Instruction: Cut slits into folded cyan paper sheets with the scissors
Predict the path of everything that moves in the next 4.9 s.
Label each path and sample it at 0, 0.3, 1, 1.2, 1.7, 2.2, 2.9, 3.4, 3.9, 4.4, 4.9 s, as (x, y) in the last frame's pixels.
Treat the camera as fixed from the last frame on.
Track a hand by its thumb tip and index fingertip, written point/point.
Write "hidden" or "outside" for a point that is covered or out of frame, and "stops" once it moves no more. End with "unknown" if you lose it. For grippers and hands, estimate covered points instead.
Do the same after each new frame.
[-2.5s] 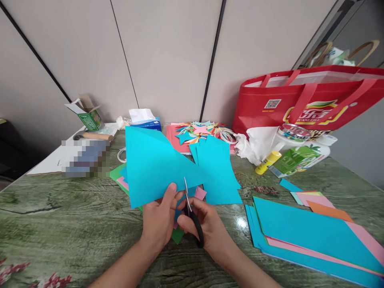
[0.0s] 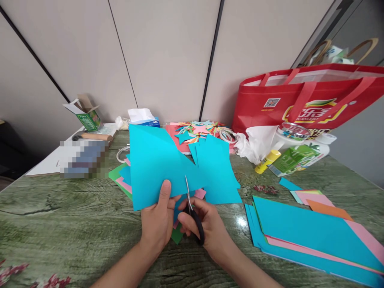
black-handled scissors: (191, 210) (191, 210) (192, 208) (193, 207) (193, 207) (193, 206) (195, 206) (200, 202) (191, 206) (188, 209) (191, 213)
folded cyan paper sheet: (160, 169) (161, 170) (165, 173) (165, 172) (166, 172) (166, 172) (170, 174) (177, 166) (164, 178) (165, 178) (161, 174)
left hand: (172, 181)/(169, 180) (173, 182)/(172, 187) (177, 184)/(174, 183) (177, 186)/(176, 188) unknown
right hand: (179, 218)/(180, 214) (179, 217)/(181, 214) (180, 212)/(182, 207) (180, 210)/(181, 206) (180, 210)/(182, 209) (180, 210)/(183, 209) (183, 208)/(185, 209) (187, 202)/(189, 205) (181, 212)/(183, 214) (183, 209)/(177, 219) (184, 216)/(184, 228)

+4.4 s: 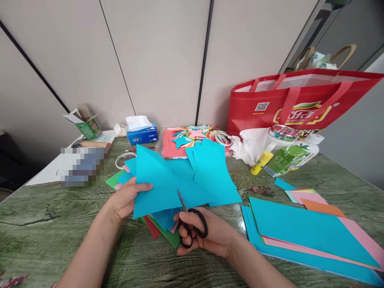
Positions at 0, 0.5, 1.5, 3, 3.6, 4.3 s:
black-handled scissors: (186, 213) (188, 216) (188, 217) (194, 210) stops
folded cyan paper sheet: (163, 183) (159, 179) (156, 178) (159, 179) stops
left hand: (158, 183)/(157, 173) (155, 180)/(155, 168) (149, 180)/(152, 167) (154, 184)/(153, 162) (154, 184)/(154, 162) (157, 185)/(156, 164)
right hand: (181, 213)/(175, 223) (181, 220)/(182, 231) (183, 229)/(175, 195) (180, 225)/(180, 216) (179, 223)/(180, 217) (179, 223)/(180, 213)

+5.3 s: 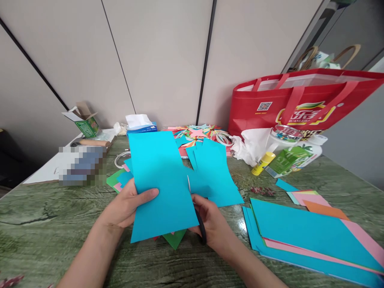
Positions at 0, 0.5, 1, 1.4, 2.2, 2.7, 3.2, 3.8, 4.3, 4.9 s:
black-handled scissors: (195, 209) (195, 208) (195, 208) (194, 207) (196, 208) (196, 207) (197, 206) (196, 207) (197, 207) (210, 193)
left hand: (158, 188)/(157, 165) (158, 188)/(158, 165) (159, 189)/(159, 166) (158, 188)/(159, 165) (160, 193)/(163, 171) (160, 192)/(162, 170) (162, 192)/(165, 172) (160, 191)/(162, 168) (160, 194)/(164, 171) (159, 187)/(159, 166)
right hand: (181, 226)/(180, 209) (181, 227)/(177, 208) (182, 220)/(179, 210) (181, 221)/(180, 213) (182, 220)/(180, 201) (182, 217)/(181, 203) (183, 215)/(183, 206) (183, 215)/(180, 204) (182, 216)/(182, 204) (195, 199)/(195, 196)

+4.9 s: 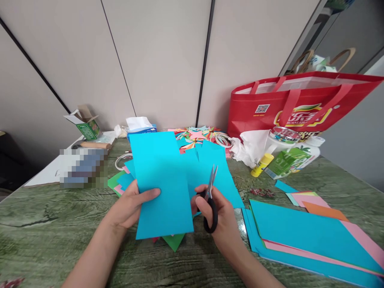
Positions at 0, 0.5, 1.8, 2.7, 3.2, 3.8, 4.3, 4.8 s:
black-handled scissors: (209, 194) hidden (216, 186) (224, 181) (227, 184) (232, 183) (195, 205) (195, 208)
folded cyan paper sheet: (162, 183) (224, 192) stops
folded cyan paper sheet: (130, 167) (130, 167) (162, 186) (197, 169) (182, 168) (182, 167) (141, 137) (160, 143)
left hand: (159, 189)/(159, 168) (167, 182)/(166, 170) (165, 186)/(160, 164) (160, 180)/(173, 169) (159, 178)/(165, 169) (159, 177)/(162, 169) (138, 166)/(138, 164) (148, 172)/(146, 168)

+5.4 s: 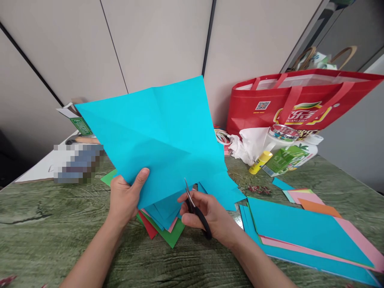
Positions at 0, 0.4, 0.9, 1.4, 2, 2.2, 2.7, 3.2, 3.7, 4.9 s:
folded cyan paper sheet: (162, 141) (163, 142) (164, 145) (164, 146) (164, 147) (163, 147) (164, 147) (164, 147) (173, 152) (173, 152)
left hand: (147, 171)/(146, 169) (147, 170)/(147, 168) (147, 170)/(146, 168) (149, 168)/(147, 166) (148, 169)/(146, 167) (147, 169)/(147, 167) (147, 169)/(147, 167) (148, 169)/(148, 166) (154, 173)/(155, 168) (154, 173)/(155, 167)
right hand: (182, 219)/(179, 204) (183, 219)/(180, 204) (182, 218)/(182, 207) (182, 219)/(182, 210) (182, 216)/(183, 212) (181, 216)/(182, 213) (181, 214)/(183, 214) (181, 215)/(185, 216) (181, 217)/(184, 209) (182, 212)/(183, 210)

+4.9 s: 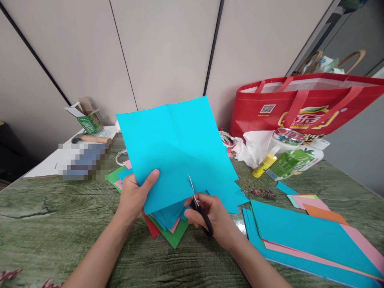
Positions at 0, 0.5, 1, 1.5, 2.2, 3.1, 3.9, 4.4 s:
folded cyan paper sheet: (177, 153) (177, 154) (178, 155) (178, 157) (179, 160) (179, 160) (162, 171) (149, 162)
left hand: (158, 172)/(159, 167) (158, 172)/(159, 166) (159, 174)/(160, 168) (159, 179)/(161, 174) (159, 178)/(160, 171) (158, 179)/(158, 172) (163, 180)/(162, 168) (150, 171)/(149, 162)
right hand: (186, 212)/(186, 210) (186, 212)/(187, 213) (184, 214)/(189, 215) (185, 215)/(183, 215) (183, 214)/(195, 223) (182, 215)/(193, 225) (187, 217)/(182, 187) (186, 229)/(181, 215)

